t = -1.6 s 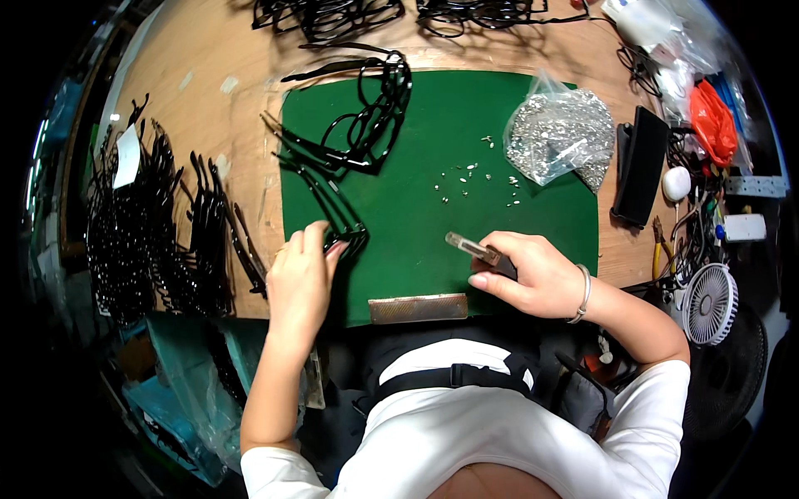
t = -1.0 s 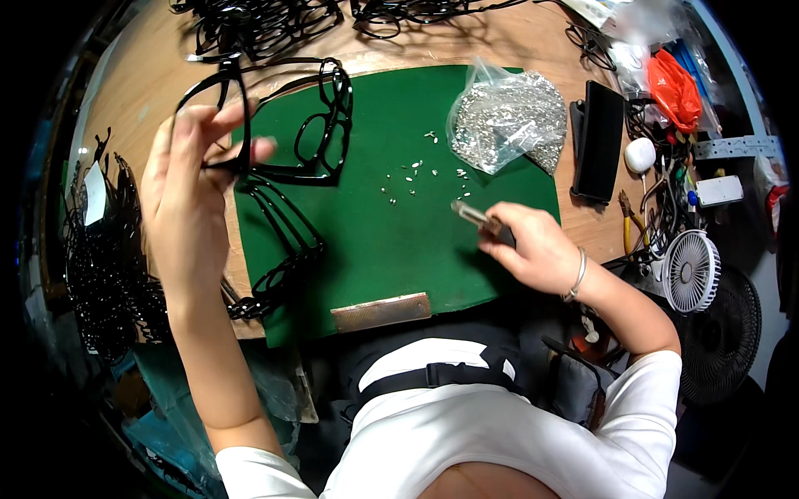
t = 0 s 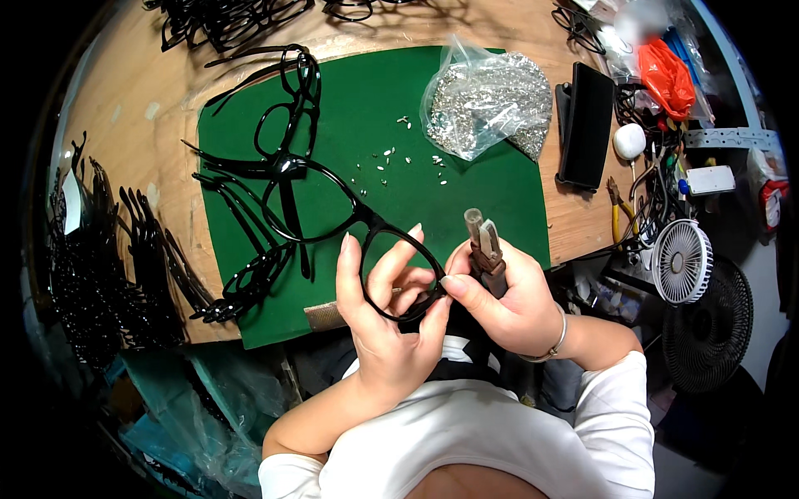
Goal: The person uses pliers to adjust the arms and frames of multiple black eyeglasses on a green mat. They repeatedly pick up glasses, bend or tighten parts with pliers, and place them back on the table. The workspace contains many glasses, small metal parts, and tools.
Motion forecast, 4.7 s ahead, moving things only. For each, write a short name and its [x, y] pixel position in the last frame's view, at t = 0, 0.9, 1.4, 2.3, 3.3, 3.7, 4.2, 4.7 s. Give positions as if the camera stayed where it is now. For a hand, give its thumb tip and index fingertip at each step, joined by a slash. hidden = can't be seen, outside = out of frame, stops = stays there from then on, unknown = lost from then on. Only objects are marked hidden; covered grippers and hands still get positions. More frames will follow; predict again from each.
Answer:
dark-handled flat pliers: [486, 254] [457, 248] [444, 337] [444, 230] [441, 187] [443, 224] [451, 236] [442, 310]
black eyeglass frame: [362, 213] [374, 211] [367, 239] [353, 271] [405, 354] [416, 342] [411, 366] [408, 371]
left hand: [446, 296]/[353, 238] [443, 315]/[347, 233] [408, 350]/[331, 244] [393, 363]/[322, 279] [401, 354]/[376, 287] [424, 335]/[388, 274] [402, 371]/[390, 292] [399, 377]/[403, 318]
right hand: [448, 284]/[454, 272] [431, 303]/[428, 292] [444, 374]/[457, 355] [451, 247]/[451, 203] [445, 209]/[452, 196] [402, 266]/[410, 267] [427, 303]/[430, 287] [440, 341]/[459, 323]

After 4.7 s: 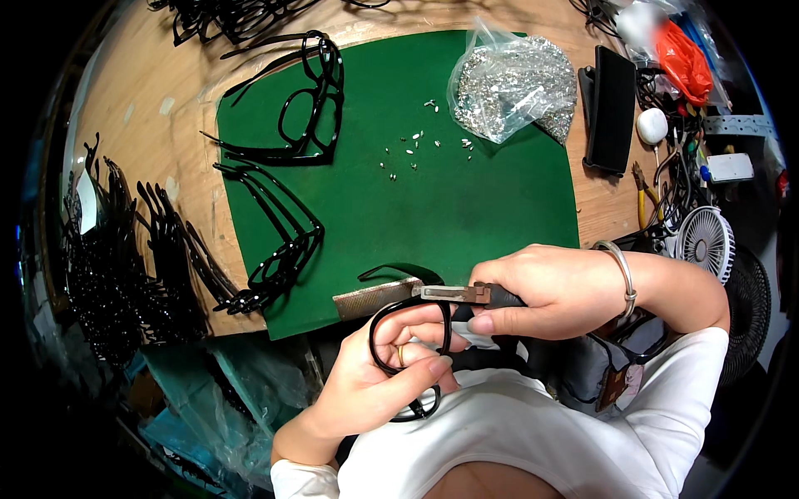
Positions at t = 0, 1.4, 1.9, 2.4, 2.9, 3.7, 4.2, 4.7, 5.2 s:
dark-handled flat pliers: [477, 296] [462, 182] [457, 178] [472, 164] [479, 152] [549, 212] [509, 228] [487, 312] [498, 251]
black eyeglass frame: [441, 359] [272, 272] [284, 258] stops
black eyeglass frame: [320, 89] [320, 89] [312, 95] [378, 204] [362, 240] [437, 160] [436, 178] [427, 197] [421, 182]
left hand: [432, 366]/[437, 304] [302, 256]/[272, 234] [306, 110]/[290, 110] [443, 368]/[325, 235] [424, 347]/[301, 247] [498, 262]/[418, 177] [492, 311]/[388, 186] [462, 329]/[382, 204] [459, 304]/[380, 190]
right hand: [476, 327]/[493, 309] [440, 225]/[449, 209] [478, 195]/[471, 155] [487, 183]/[485, 165] [487, 178]/[488, 157] [503, 246]/[507, 241] [490, 294]/[460, 260] [487, 346]/[500, 322] [496, 289]/[500, 267]

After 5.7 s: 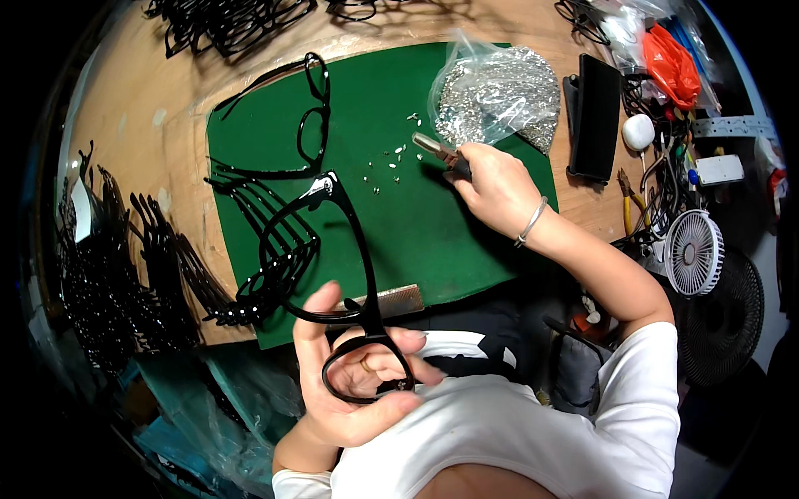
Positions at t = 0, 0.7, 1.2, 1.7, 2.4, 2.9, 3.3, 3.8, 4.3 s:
dark-handled flat pliers: [448, 156] [475, 227] [459, 213] [463, 219] [466, 308] [462, 300] [448, 228] [454, 219] [449, 220]
black eyeglass frame: [371, 318] [435, 334] [447, 354] [437, 350] [425, 368] [435, 367] [436, 361] [264, 281] [144, 300]
nested stack of black eyeglass frames: [267, 283] [267, 283] [267, 283] [267, 283] [267, 283] [267, 283] [267, 283] [257, 284] [140, 299]
left hand: [414, 411]/[335, 300] [443, 331]/[414, 270] [441, 356]/[420, 276] [440, 353]/[416, 279] [415, 374]/[421, 313] [431, 368]/[429, 310] [425, 353]/[412, 296] [289, 284]/[255, 253] [173, 312]/[168, 293]
right hand: [459, 179]/[467, 169] [431, 270]/[440, 263] [432, 274]/[436, 279] [421, 274]/[428, 268] [462, 342]/[467, 321] [460, 326]/[484, 301] [445, 257]/[452, 237] [445, 249]/[459, 235] [444, 248]/[458, 236]

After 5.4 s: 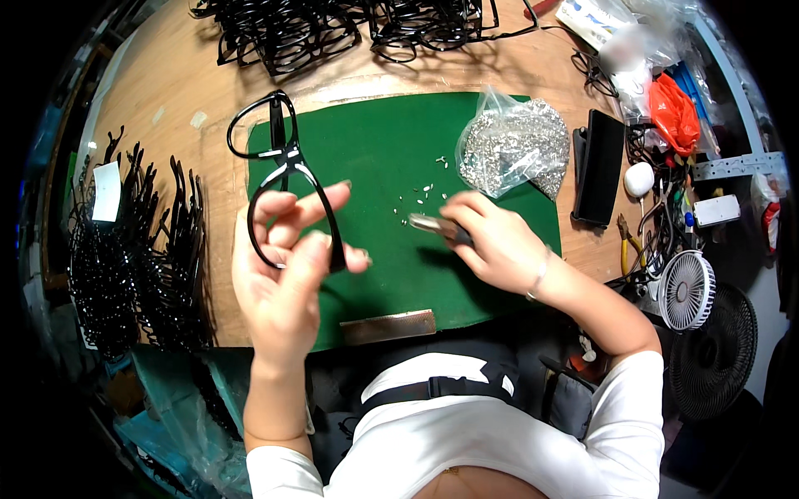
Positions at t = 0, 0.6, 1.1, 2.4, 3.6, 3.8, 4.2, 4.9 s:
dark-handled flat pliers: [447, 228] [437, 211] [444, 222] [448, 340] [428, 230] [461, 254] [459, 257] [450, 251]
black eyeglass frame: [291, 158] [359, 242] [347, 241] [389, 250] [338, 286] [397, 354] [423, 349] [426, 366]
left hand: [317, 238]/[293, 197] [412, 333]/[313, 245] [415, 318]/[329, 254] [419, 350]/[358, 255] [351, 355]/[323, 283] [374, 352]/[384, 354] [432, 352]/[408, 297] [431, 377]/[422, 304]
right hand: [458, 243]/[453, 216] [451, 229]/[451, 211] [441, 244]/[448, 231] [448, 370]/[459, 357] [448, 245]/[448, 231] [443, 282]/[450, 270] [419, 291]/[425, 289] [429, 290]/[436, 303]

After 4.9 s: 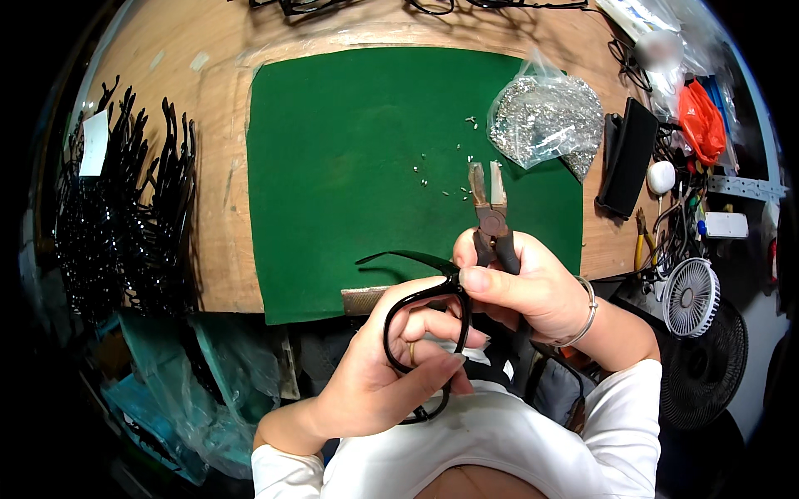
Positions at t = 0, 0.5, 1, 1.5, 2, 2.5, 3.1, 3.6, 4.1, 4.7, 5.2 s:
dark-handled flat pliers: [492, 221] [495, 226] [487, 309] [478, 297] [479, 225] [481, 213] [465, 241] [489, 200] [503, 206] [530, 222] [524, 283]
black eyeglass frame: [456, 358] [450, 353] [441, 368] [450, 362] [435, 355] [287, 253] [290, 266] stops
black eyeglass frame: hidden hidden hidden hidden hidden hidden outside [401, 186] [422, 175] [475, 173] [439, 189]
left hand: [450, 365]/[446, 280] [446, 358]/[441, 279] [433, 377]/[436, 311] [441, 363]/[446, 299] [429, 349]/[404, 237] [312, 250]/[321, 212] outside [427, 311]/[347, 188] [472, 301]/[379, 178] [497, 284]/[443, 177] [464, 324]/[400, 195]
right hand: [465, 265]/[467, 280] [456, 276]/[459, 269] [484, 346]/[489, 333] [475, 321]/[499, 303] [470, 251]/[474, 239] [470, 233]/[475, 228] [476, 253]/[478, 232] [498, 227]/[498, 199] [487, 236]/[497, 226] [503, 267]/[500, 272] [507, 329]/[500, 307]

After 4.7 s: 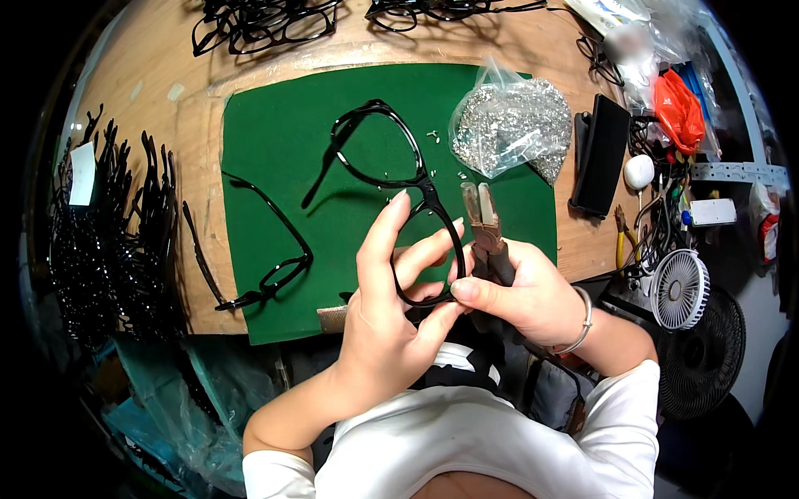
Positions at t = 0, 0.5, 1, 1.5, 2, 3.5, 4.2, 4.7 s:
dark-handled flat pliers: [487, 236] [486, 296] [446, 318] [456, 250] [431, 208] [464, 320] [453, 261] [442, 252]
black eyeglass frame: [427, 192] [389, 211] [391, 214] [376, 261] [406, 359] [426, 378] [414, 378] [263, 276]
left hand: [460, 298]/[393, 200] [423, 340]/[353, 220] [424, 330]/[352, 217] [412, 370]/[343, 259] [381, 354]/[397, 329] [418, 383]/[429, 326] [410, 384]/[409, 326] [281, 278]/[267, 263]
right hand: [460, 283]/[461, 287] [469, 343]/[465, 320] [445, 345]/[469, 322] [458, 266]/[465, 248] [444, 227]/[449, 212] [462, 352]/[477, 334] [449, 282]/[459, 261] [436, 275]/[443, 256]

